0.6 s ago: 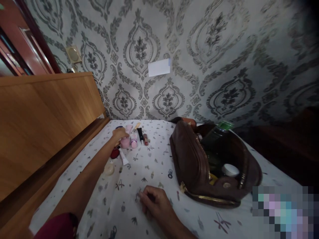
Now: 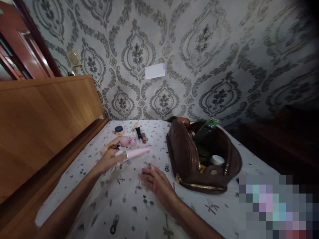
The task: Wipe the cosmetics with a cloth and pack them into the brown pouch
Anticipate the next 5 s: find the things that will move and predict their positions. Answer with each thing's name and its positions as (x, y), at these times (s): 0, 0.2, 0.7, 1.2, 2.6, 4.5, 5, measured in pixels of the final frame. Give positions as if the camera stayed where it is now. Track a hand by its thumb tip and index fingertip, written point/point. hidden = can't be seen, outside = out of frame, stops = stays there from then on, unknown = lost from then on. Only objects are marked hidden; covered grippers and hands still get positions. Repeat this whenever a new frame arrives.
pink cosmetic tube: (136, 154) (143, 175) (154, 178) (148, 184) (171, 190) (161, 180) (162, 174)
white wiping cloth: hidden (124, 180) (154, 165) (146, 174) hidden (139, 176) (169, 201)
right hand: (151, 166)/(147, 166) (153, 165)/(153, 167) (156, 173)/(152, 181) (148, 183)/(148, 183) (173, 181)/(168, 187) (167, 198)/(157, 184) (171, 195)/(162, 178)

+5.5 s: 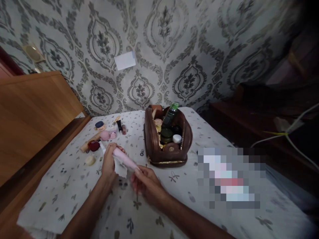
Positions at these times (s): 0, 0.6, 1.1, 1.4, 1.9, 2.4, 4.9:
pink cosmetic tube: (126, 160) (126, 160) (137, 172) (134, 167) (132, 167) (129, 180) (160, 169)
white wiping cloth: (120, 167) (115, 169) (117, 170) (119, 171) (122, 181) (123, 189) hidden
left hand: (118, 144)/(116, 146) (118, 147)/(120, 151) (133, 164)/(138, 163) (121, 145)/(128, 149) (131, 163)/(130, 175) (123, 155)/(122, 149) unknown
right hand: (135, 169)/(130, 175) (138, 167)/(136, 161) (130, 178)/(130, 168) (133, 174)/(135, 160) (131, 173)/(135, 156) (130, 172)/(130, 158) (163, 154)/(161, 163)

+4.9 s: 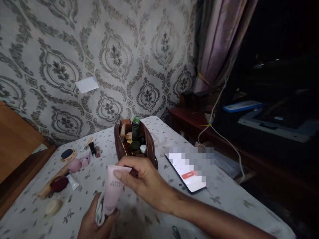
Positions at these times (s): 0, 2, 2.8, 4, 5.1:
pink cosmetic tube: (114, 189) hidden (124, 126) (121, 125) (121, 125)

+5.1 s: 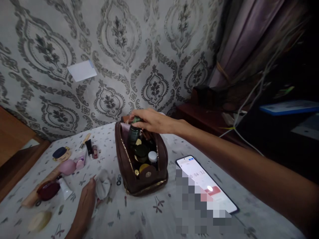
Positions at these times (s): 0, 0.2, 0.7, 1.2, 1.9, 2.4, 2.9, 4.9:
white wiping cloth: (103, 185) (103, 185) (103, 186) (104, 187) (104, 187) (105, 187) (105, 186) (87, 168)
dark green bottle with green cap: (134, 131) (130, 136) (128, 142) stops
left hand: (95, 175)/(97, 187) (97, 176)/(99, 186) (98, 176)/(100, 183) (97, 174)/(102, 177) (96, 175)/(102, 175) (97, 174)/(103, 176) (95, 177)/(102, 176) (90, 165)/(95, 168)
right hand: (134, 125)/(130, 123) (128, 131)/(125, 126) (126, 144)/(124, 139) (127, 142)/(127, 136) (131, 131)/(127, 133) (134, 131)/(128, 135) (134, 122)/(127, 126) outside

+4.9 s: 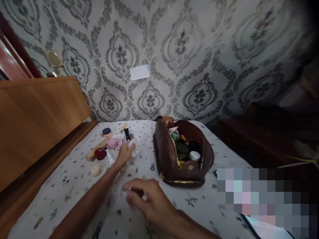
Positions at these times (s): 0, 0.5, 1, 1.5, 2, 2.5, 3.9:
black cosmetic tube: (127, 135) (130, 137) (129, 138) (134, 178) (136, 168) (134, 176) (141, 174)
white wiping cloth: (133, 148) (130, 142) (127, 136) (130, 158) (135, 176) (129, 172) (113, 176)
left hand: (136, 146)/(137, 150) (130, 133)/(128, 131) (133, 133)/(129, 125) (133, 149)/(133, 153) (144, 176)/(142, 165) (137, 169)/(134, 162) (125, 164)/(127, 169)
right hand: (127, 200)/(116, 199) (138, 181)/(135, 179) (140, 178)/(138, 172) (129, 190)/(132, 189) (131, 186)/(132, 181) (129, 194)/(131, 186) (152, 173)/(153, 179)

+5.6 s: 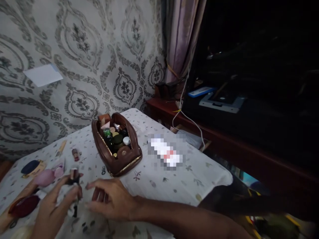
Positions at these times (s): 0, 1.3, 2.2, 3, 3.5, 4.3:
black cosmetic tube: (75, 193) (84, 198) (87, 196) (85, 200) (81, 198) (71, 199)
white wiping cloth: (67, 198) (69, 208) hidden hidden (61, 188) hidden
left hand: (79, 185)/(78, 178) (68, 190)/(71, 191) (85, 190)/(88, 192) (87, 190)/(92, 192) (63, 182)/(69, 181) (89, 194)/(90, 194)
right hand: (81, 211)/(84, 191) (99, 196)/(99, 198) (97, 197)/(98, 197) (97, 200)/(97, 204) (97, 199)/(98, 200) (86, 202)/(93, 202)

